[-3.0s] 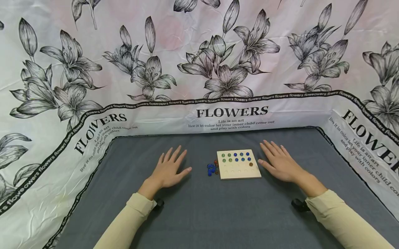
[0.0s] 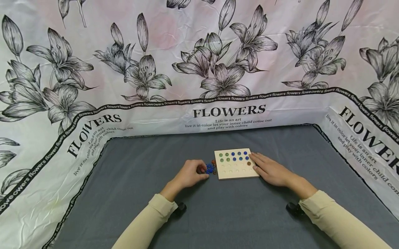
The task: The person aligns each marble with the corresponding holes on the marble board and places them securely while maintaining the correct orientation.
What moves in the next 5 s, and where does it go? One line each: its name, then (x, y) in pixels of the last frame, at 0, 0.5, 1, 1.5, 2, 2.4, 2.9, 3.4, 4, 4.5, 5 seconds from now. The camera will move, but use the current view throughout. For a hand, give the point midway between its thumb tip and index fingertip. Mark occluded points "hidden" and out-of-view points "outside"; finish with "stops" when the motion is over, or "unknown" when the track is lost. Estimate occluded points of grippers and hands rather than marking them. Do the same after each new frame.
brown glass marble: (215, 172) (215, 172) (215, 172) (215, 174) (215, 172) (217, 169) (225, 168) (231, 168) (238, 168) (242, 168) (247, 168)
left hand: (211, 173) (214, 171) (218, 172) (219, 174) (219, 171) (222, 168) (229, 168) (235, 169) (242, 169) (246, 169) (250, 168)

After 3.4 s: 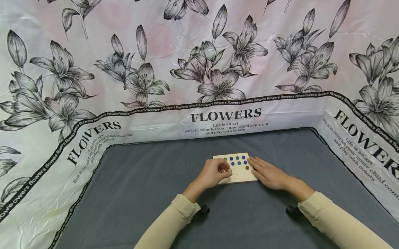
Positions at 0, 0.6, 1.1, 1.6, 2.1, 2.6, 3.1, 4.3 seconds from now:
brown glass marble: (229, 171) (236, 170) (240, 170) (245, 170) (247, 170) (249, 173) stops
left hand: (234, 171) (240, 171) (244, 171) (248, 170) (250, 170) (251, 173) (250, 171) (221, 168)

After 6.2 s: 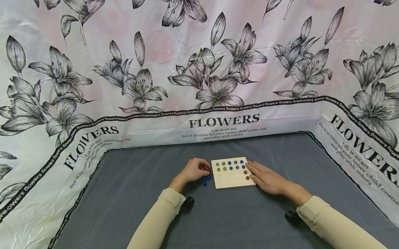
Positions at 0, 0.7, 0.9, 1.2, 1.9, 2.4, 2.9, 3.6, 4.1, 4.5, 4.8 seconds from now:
brown glass marble: hidden hidden hidden hidden (208, 168) (211, 168) (215, 169) (225, 169) (232, 170) (236, 171) (238, 171)
brown glass marble: hidden (212, 181) (214, 191) (215, 202) (218, 218) stops
blue glass marble: hidden (212, 185) (214, 195) (215, 207) (219, 223) stops
left hand: (213, 169) (214, 171) (215, 171) (214, 170) (213, 168) (215, 168) (220, 169) (230, 170) (237, 171) (241, 172) (242, 172)

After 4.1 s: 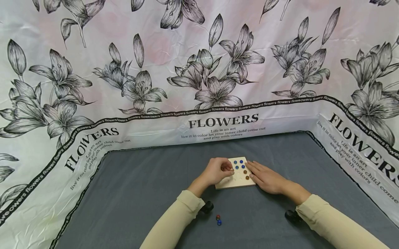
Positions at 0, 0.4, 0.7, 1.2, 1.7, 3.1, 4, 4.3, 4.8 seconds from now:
left hand: (236, 170) (240, 171) (241, 171) (241, 171) (237, 168) (218, 190) (220, 213) stops

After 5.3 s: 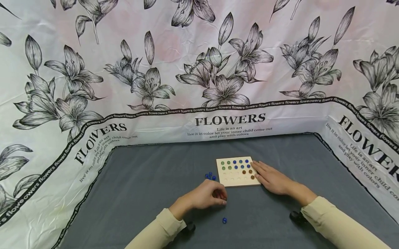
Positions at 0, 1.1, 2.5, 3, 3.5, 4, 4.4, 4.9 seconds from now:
brown glass marble: (224, 200) (232, 178) (246, 176) stops
left hand: (229, 201) (236, 180) (249, 176) (248, 175) (238, 174) (230, 187) (225, 204) (229, 219)

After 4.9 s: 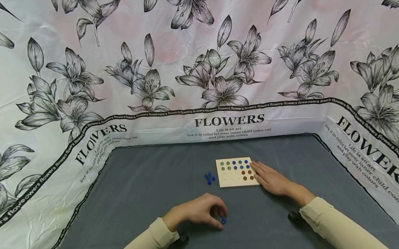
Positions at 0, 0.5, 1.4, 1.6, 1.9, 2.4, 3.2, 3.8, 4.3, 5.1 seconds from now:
blue glass marble: (223, 221) (224, 220) (226, 188) (227, 183) (230, 176) (234, 172) stops
left hand: (227, 220) (228, 220) (230, 190) (232, 184) (235, 177) (239, 173) (239, 170) (239, 167) (224, 162) (210, 168)

